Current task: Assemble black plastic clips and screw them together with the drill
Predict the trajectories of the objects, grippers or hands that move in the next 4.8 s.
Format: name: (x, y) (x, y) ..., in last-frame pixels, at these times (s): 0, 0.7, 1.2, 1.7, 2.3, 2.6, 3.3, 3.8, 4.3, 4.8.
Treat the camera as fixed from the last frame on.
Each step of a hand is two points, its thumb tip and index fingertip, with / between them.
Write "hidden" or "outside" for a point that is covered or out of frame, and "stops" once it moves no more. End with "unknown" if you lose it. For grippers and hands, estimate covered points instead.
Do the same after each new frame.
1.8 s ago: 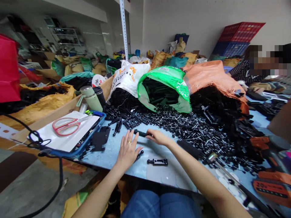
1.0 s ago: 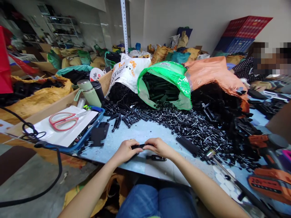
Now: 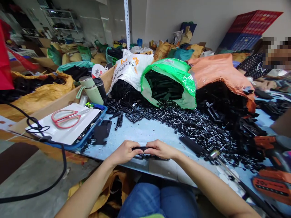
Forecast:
bunch of black plastic clips: (157, 157) (157, 157) (157, 157) (157, 157) (152, 155) (153, 155) (158, 160) (159, 156) (174, 150) outside
black plastic clip: (140, 148) (144, 154) (141, 153) (141, 153) (141, 153) (146, 148) hidden hidden hidden hidden
black plastic clip: (130, 118) (129, 118) (139, 140) (142, 155) (136, 137) stops
left hand: (149, 152)/(146, 154) (152, 150)/(152, 146) (146, 142)/(147, 144) (153, 158)/(153, 159) (149, 149)/(147, 135) (152, 168)/(154, 153) (158, 155)/(155, 150) (157, 158)/(153, 155) (164, 150)/(159, 148) (234, 200)/(234, 174)
right hand: (152, 153)/(155, 157) (138, 123)/(139, 120) (149, 143)/(150, 145) (157, 158)/(156, 160) (161, 169)/(155, 145) (163, 164)/(161, 152) (158, 148)/(159, 149) (162, 162)/(160, 152) (176, 147)/(172, 147) outside

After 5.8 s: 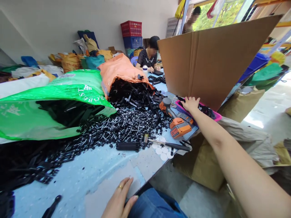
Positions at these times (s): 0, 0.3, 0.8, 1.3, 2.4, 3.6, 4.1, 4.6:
black plastic clip: (51, 207) (51, 207) (51, 207) (51, 207) outside (74, 208) (82, 207) (75, 208)
flat black plastic bar: (128, 146) (128, 146) (128, 146) (128, 146) (128, 146) (118, 171) (114, 174) (100, 200)
left hand: (139, 197)/(140, 181) (139, 196)/(139, 180) (129, 204)/(132, 186) (97, 216)/(101, 198) outside outside/(61, 212) outside/(68, 208) outside/(50, 211)
right hand: (188, 102)/(194, 99) (187, 106)/(193, 99) (189, 106)/(191, 106) (172, 103)/(173, 100) outside (111, 185)/(108, 177) (90, 192)/(92, 176) (70, 216)/(63, 201)

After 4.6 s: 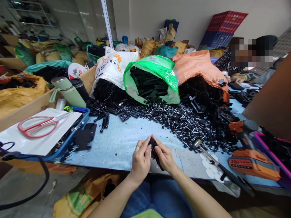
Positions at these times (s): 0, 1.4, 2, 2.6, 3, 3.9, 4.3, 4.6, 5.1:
black plastic clip: (149, 145) hidden hidden hidden (144, 161) (140, 162) stops
flat black plastic bar: (156, 153) (152, 152) (144, 150) (143, 152) (151, 150) stops
black forked plastic arm: hidden (200, 105) (170, 159) (165, 155) (167, 155) (167, 158) stops
left hand: (154, 148)/(157, 138) (156, 152)/(160, 147) (164, 153)/(166, 148) (170, 162)/(166, 152) (170, 146)/(169, 139) (140, 149)/(145, 151) (146, 155)/(149, 150) stops
right hand: (163, 149)/(159, 138) (211, 111)/(215, 111) (184, 162)/(177, 152) (174, 160)/(176, 157) (176, 157)/(178, 154) (159, 143)/(152, 138) (155, 145)/(147, 144) (168, 144)/(164, 139) (171, 155)/(168, 151)

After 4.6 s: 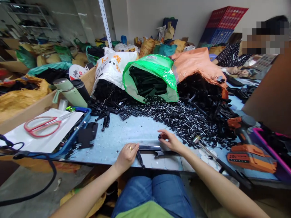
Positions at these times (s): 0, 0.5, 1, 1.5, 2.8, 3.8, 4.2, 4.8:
black plastic clip: (140, 159) (140, 159) (142, 151) hidden hidden hidden hidden hidden
flat black plastic bar: (149, 148) (149, 148) (151, 148) (150, 150) (142, 123) stops
black plastic clip: hidden hidden hidden hidden (114, 106) (144, 149) (149, 169) (135, 138)
flat black plastic bar: hidden hidden hidden hidden hidden (157, 137) (157, 137) (159, 145)
left hand: (144, 151)/(147, 146) (144, 151)/(146, 146) (155, 160)/(158, 151) (166, 160)/(164, 148) (129, 109)/(125, 108) (150, 148)/(152, 152) (154, 164)/(152, 173) (142, 139)/(146, 139)
right hand: (166, 141)/(163, 135) (170, 151)/(166, 147) (169, 160)/(166, 147) (171, 158)/(166, 148) (154, 91)/(160, 89) (151, 155)/(153, 153) (160, 180)/(159, 174) (165, 138)/(174, 132)

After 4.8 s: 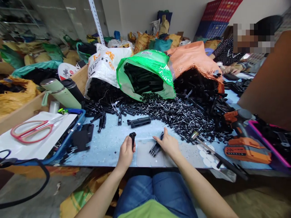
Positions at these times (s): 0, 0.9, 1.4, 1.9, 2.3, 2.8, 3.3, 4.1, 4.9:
black plastic clip: (132, 139) (145, 143) (147, 140) (146, 135) (149, 133) (144, 142) (149, 159) hidden (153, 158)
flat black plastic bar: (157, 146) (157, 147) (161, 143) (161, 139) (155, 134) (155, 146) (156, 144) (150, 147) (152, 146)
black forked plastic arm: hidden hidden hidden hidden hidden hidden (203, 103) (173, 153) (177, 149)
left hand: (139, 140)/(143, 140) (154, 145)/(156, 136) (156, 143)/(158, 134) (154, 137)/(157, 129) (156, 138)/(158, 130) (154, 143)/(154, 132) (158, 148)/(161, 142) (173, 162)/(169, 148) (174, 147)/(170, 137)
right hand: (163, 138)/(173, 130) (162, 144)/(157, 134) (167, 139)/(162, 131) (166, 137)/(162, 128) (163, 140)/(158, 129) (165, 137)/(162, 127) (213, 107)/(216, 109) (182, 159)/(184, 156) (185, 156)/(186, 151)

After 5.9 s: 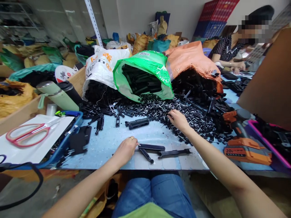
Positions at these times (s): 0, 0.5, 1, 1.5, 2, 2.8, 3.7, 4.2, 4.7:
flat black plastic bar: (151, 147) (153, 147) (150, 149) (150, 148) (157, 169) (141, 126) (136, 128) stops
black forked plastic arm: (174, 153) (174, 153) (174, 153) (174, 153) (169, 172) hidden hidden hidden hidden
black plastic clip: hidden hidden hidden hidden hidden hidden (125, 130) (129, 139) (139, 142)
flat black plastic bar: hidden hidden hidden hidden hidden hidden (158, 145) (152, 146) (154, 148)
left hand: (144, 144)/(144, 147) (148, 149)/(151, 145) (145, 151)/(148, 146) (146, 152)/(148, 146) (162, 159)/(159, 162) (145, 121)/(143, 115) (133, 130)/(136, 125) (140, 141)/(140, 134) (149, 145)/(152, 137)
right hand: (176, 117)/(174, 116) (160, 118)/(159, 118) (167, 139)/(166, 138) (169, 154)/(166, 150) (180, 166)/(181, 168) (146, 89)/(145, 88) (168, 140)/(165, 133) (148, 150)/(146, 140) (154, 143)/(149, 134)

